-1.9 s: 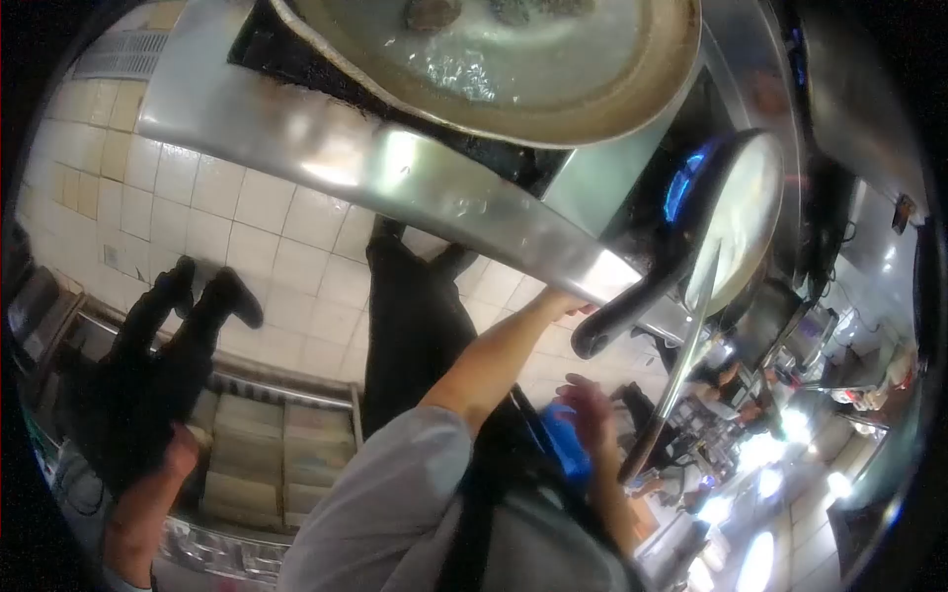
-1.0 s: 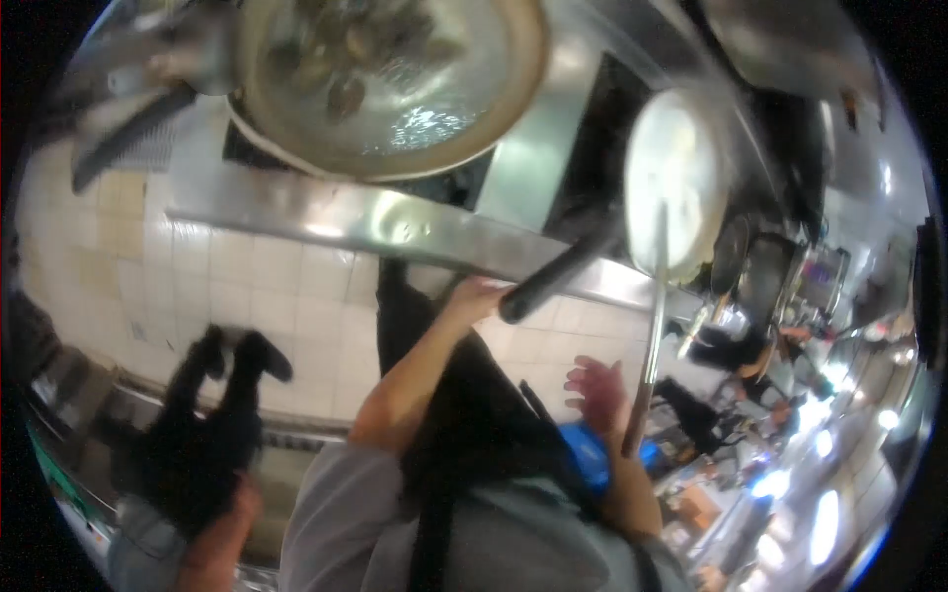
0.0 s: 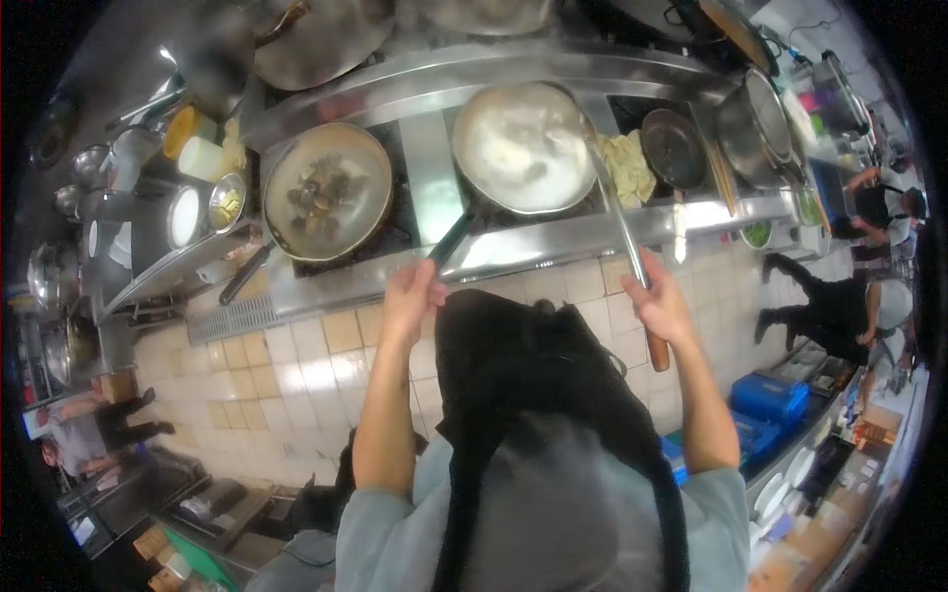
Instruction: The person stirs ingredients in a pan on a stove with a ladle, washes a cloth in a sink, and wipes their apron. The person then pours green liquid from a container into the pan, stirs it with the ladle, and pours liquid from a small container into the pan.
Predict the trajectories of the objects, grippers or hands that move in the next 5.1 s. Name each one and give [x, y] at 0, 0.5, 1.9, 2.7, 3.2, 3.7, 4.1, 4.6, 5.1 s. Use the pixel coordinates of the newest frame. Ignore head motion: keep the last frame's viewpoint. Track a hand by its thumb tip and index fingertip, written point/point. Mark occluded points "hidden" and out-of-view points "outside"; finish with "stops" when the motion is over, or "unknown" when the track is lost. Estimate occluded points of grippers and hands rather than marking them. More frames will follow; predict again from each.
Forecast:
long metal ladle with wooden handle: [610, 200] [601, 224] [637, 207] [610, 184] [594, 170] [575, 167] [577, 157] [533, 168] [490, 250]
right hand: [628, 274]/[630, 242] [626, 297]/[616, 282] [642, 309]/[640, 289] unknown

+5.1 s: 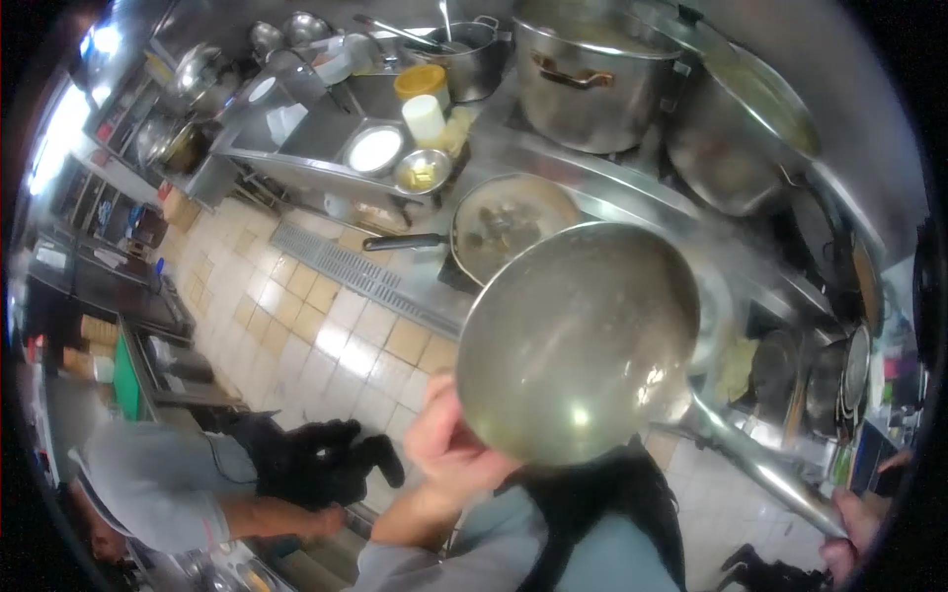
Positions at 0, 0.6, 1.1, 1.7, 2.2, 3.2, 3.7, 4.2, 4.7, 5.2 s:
long metal ladle with wooden handle: [664, 380] [568, 434] [581, 465] [566, 441] [701, 372] [707, 380] [690, 336] [665, 325] [672, 351] [710, 350]
left hand: [538, 429]/[497, 370] [337, 538]/[301, 465] [331, 553]/[302, 527] [385, 487]/[356, 456] [520, 421]/[510, 395] [350, 356]/[365, 359] [352, 182]/[354, 190] [367, 168]/[371, 171] [341, 169]/[347, 170] [359, 180]/[365, 178]

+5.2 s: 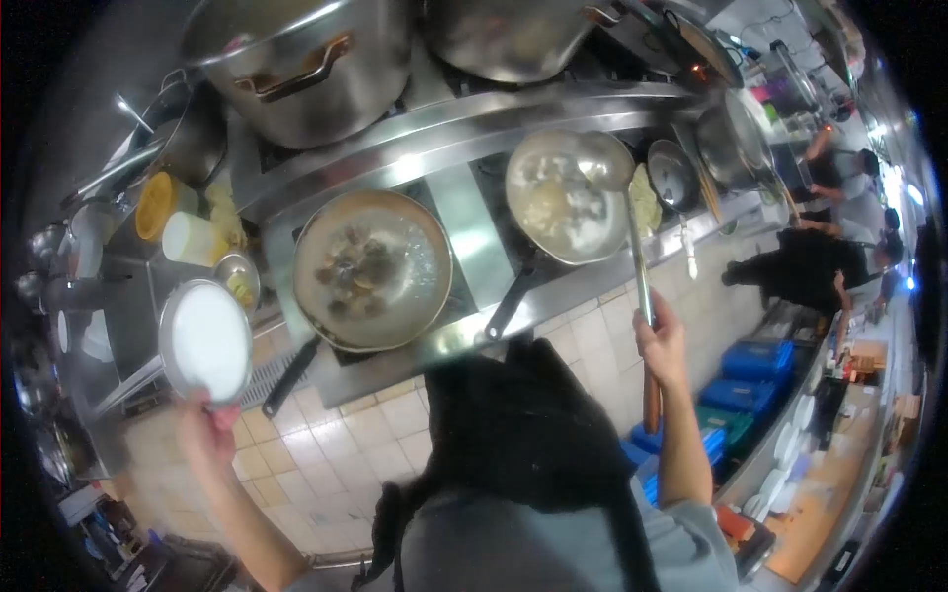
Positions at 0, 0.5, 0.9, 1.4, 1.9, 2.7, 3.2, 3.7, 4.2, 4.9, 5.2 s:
long metal ladle with wooden handle: [635, 237] [649, 240] [637, 254] [620, 253] [617, 263] stops
steel bowl of white liquid: [206, 342] [419, 294] [540, 203] [568, 176] [566, 230] [468, 382] [427, 428] [415, 433] [408, 449] [395, 469] [407, 466]
yellow-green cloth: [646, 200] [646, 200] [646, 200] [646, 200] [639, 193] [586, 276] [552, 285] [502, 314] [468, 264] [450, 326] [415, 350]
left hand: [206, 390]/[205, 373] [402, 355]/[372, 336] [523, 246]/[497, 239] [550, 208]/[534, 202] [557, 273]/[530, 270] [455, 437]/[434, 416] [415, 481]/[403, 472] [406, 478]/[388, 465] [403, 496]/[385, 478] [396, 511]/[376, 493] [407, 505]/[390, 491]
right hand: [639, 318]/[644, 292] [667, 287]/[667, 263] [669, 297]/[653, 284] [646, 285]/[631, 277] [641, 216]/[649, 194] [595, 299]/[592, 280] [566, 299]/[563, 281] [506, 334]/[499, 320] [483, 281]/[477, 264] [468, 353]/[454, 341] [428, 368]/[409, 360]

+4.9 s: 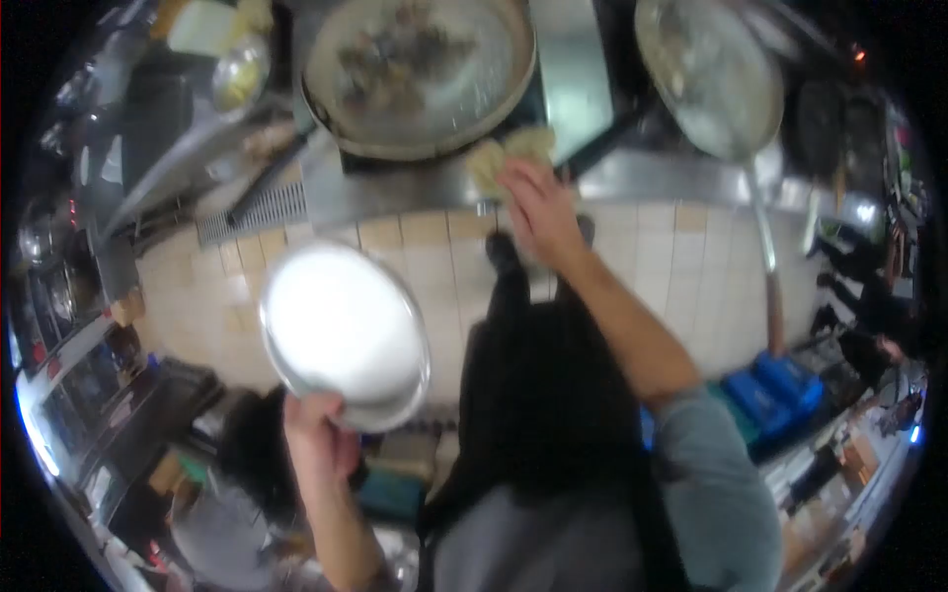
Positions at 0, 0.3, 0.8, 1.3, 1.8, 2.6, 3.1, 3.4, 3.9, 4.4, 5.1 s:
steel bowl of white liquid: [345, 334] [364, 335] [408, 323] [486, 327] [524, 344] [438, 283] [498, 254] [468, 354] [230, 382] [130, 282] [151, 133]
yellow-green cloth: [507, 158] [451, 178] [612, 172] [749, 173] [774, 174] [789, 220] [803, 210] [815, 204] [865, 251] [342, 321] [136, 225]
left hand: [331, 398]/[322, 360] [347, 395]/[339, 363] [382, 388]/[375, 357] [445, 398]/[432, 360] [491, 436]/[471, 384] [409, 375]/[398, 335] [448, 380]/[422, 319] [449, 460]/[412, 384] [252, 445]/[249, 393] [138, 324]/[150, 296] [143, 171]/[155, 152]
right hand: [518, 201]/[504, 176] [456, 204]/[433, 184] [605, 202]/[597, 178] [733, 206]/[737, 183] [781, 187]/[782, 169] [803, 222]/[801, 206] [810, 214]/[811, 199] [829, 210]/[828, 189] [883, 282]/[886, 238] [388, 349]/[394, 229] [147, 218]/[171, 173]

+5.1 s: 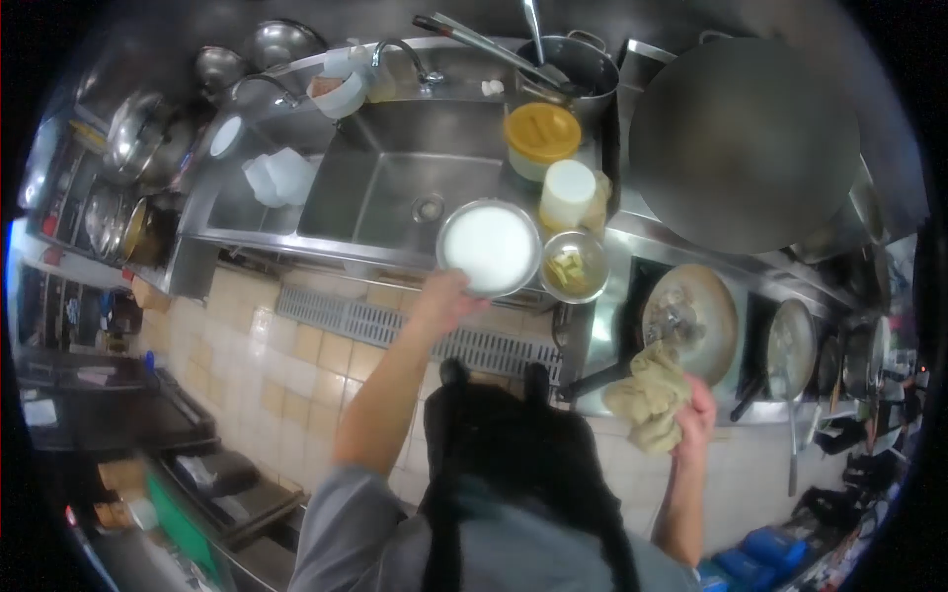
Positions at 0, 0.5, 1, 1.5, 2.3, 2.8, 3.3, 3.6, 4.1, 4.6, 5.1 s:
steel bowl of white liquid: [489, 249] [505, 223] stops
yellow-green cloth: [650, 397] [555, 380] [515, 276] [420, 175] [364, 102] [387, 95] [411, 117] [401, 114] [403, 136] [379, 118] [401, 136]
left hand: [466, 278]/[470, 264] [476, 240]/[482, 225] [420, 171]/[429, 180] [443, 70]/[451, 75] [349, 104]/[350, 99] [386, 107]/[395, 106] [407, 100]/[411, 102] [410, 92]/[421, 97] [436, 68]/[447, 86] [371, 107]/[395, 120] [406, 132]/[403, 140]
right hand: [675, 401]/[670, 376] [584, 388]/[587, 366] [538, 275]/[539, 257] [434, 171]/[443, 168] [380, 94]/[383, 91] [401, 77]/[404, 76] [423, 112]/[411, 109] [402, 96]/[407, 105] [386, 132]/[406, 140] [369, 118]/[377, 124] [375, 143]/[381, 147]

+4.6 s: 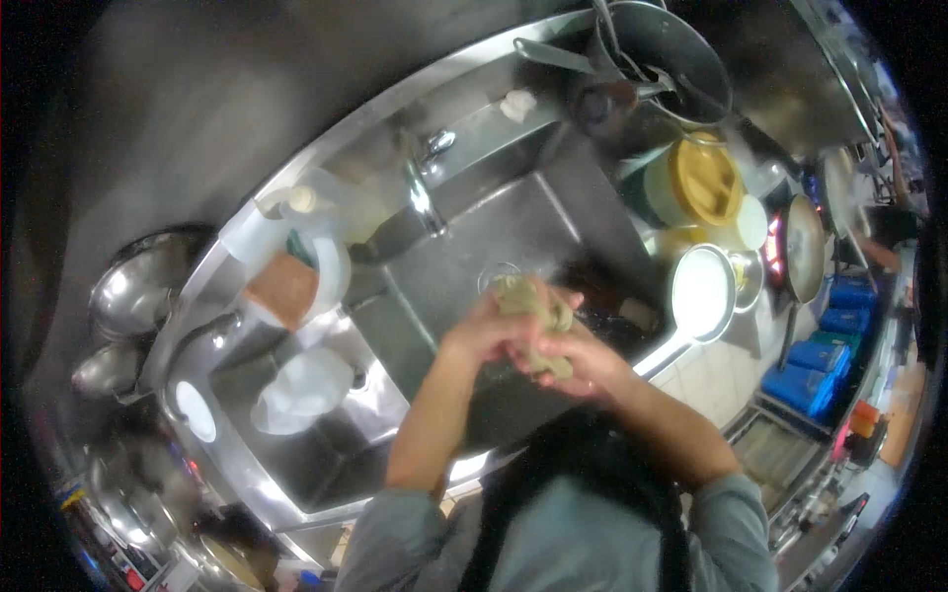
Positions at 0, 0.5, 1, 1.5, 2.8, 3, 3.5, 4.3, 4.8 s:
yellow-green cloth: [533, 315] [519, 283] [541, 286] [501, 430] [645, 436] [655, 435] [640, 444] [613, 457] [607, 447]
left hand: [518, 317]/[552, 295] [528, 274]/[515, 281] [545, 268]/[528, 264] [489, 459]/[483, 424] [597, 409]/[592, 407] [667, 449]/[661, 449] [584, 402]/[580, 401] [615, 456]/[606, 457] [607, 444]/[595, 446]
right hand: [536, 336]/[515, 316] [498, 324]/[493, 313] [538, 325]/[546, 303] [622, 428]/[616, 386] [660, 469]/[650, 471] [662, 472]/[653, 474] [668, 468]/[660, 472] [665, 472]/[658, 475] [660, 470]/[654, 473]

